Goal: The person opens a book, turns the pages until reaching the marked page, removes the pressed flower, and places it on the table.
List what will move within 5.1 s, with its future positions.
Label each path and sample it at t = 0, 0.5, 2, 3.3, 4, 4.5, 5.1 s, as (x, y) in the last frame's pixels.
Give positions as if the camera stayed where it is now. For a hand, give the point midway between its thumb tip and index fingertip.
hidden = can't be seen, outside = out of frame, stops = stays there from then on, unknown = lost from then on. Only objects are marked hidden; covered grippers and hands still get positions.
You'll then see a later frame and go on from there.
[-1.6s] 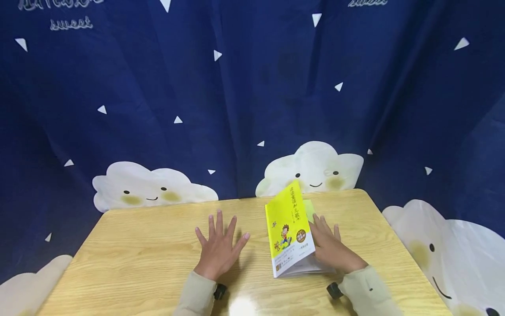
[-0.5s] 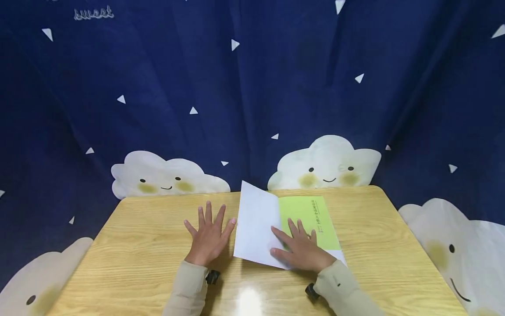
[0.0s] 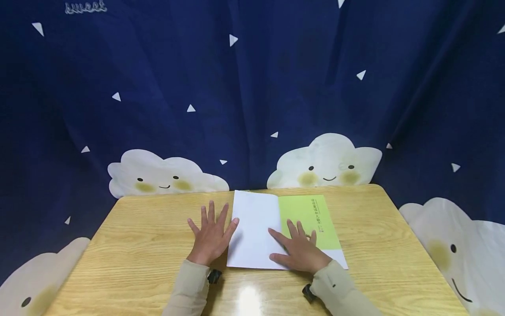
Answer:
left hand: (234, 212) (246, 215) unknown
right hand: (272, 241) (271, 243) (280, 232) (311, 225) (311, 226) (310, 224) (308, 219)

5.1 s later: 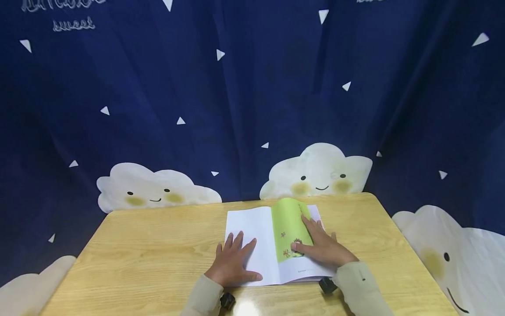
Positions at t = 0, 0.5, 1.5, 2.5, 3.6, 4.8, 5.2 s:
right hand: (301, 228) (301, 221) (308, 209) (274, 244) (268, 250) (267, 249) (274, 243)

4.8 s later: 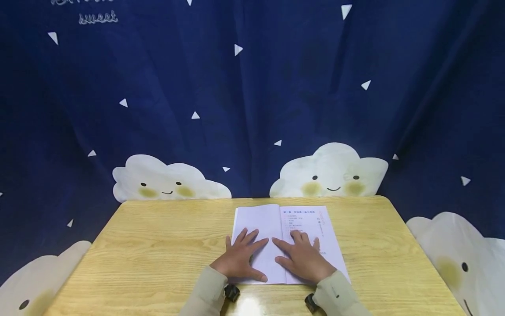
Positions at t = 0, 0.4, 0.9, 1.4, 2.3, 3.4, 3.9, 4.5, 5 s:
right hand: (276, 247) (284, 241) (302, 232) (312, 234) (311, 238) (313, 234) (315, 233) stops

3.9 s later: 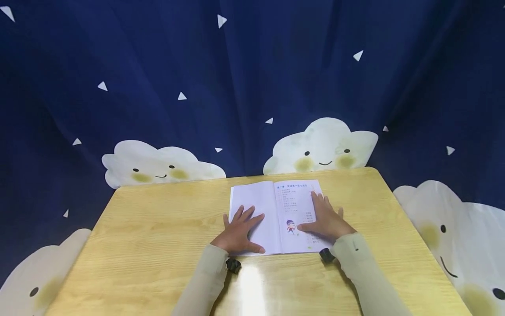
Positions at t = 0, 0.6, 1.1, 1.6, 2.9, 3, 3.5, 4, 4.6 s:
right hand: (307, 209) (306, 204) (307, 206) (308, 206) (315, 198) (317, 194) (294, 206) (281, 221) (277, 223)

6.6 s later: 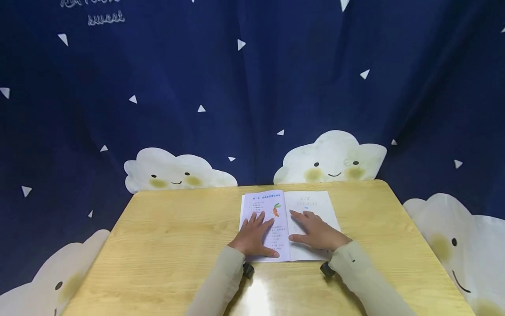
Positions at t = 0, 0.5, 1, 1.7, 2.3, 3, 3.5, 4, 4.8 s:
right hand: (292, 222) (318, 209) (313, 212) (314, 212) (314, 209) (316, 195) (327, 190) (330, 194) (311, 207)

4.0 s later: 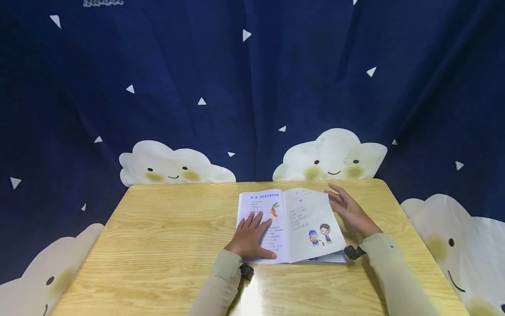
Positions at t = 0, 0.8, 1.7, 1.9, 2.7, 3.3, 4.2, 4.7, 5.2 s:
right hand: (330, 192) (311, 206) (295, 214) (289, 218) (278, 229) (273, 234) (273, 235) (281, 228) (298, 214)

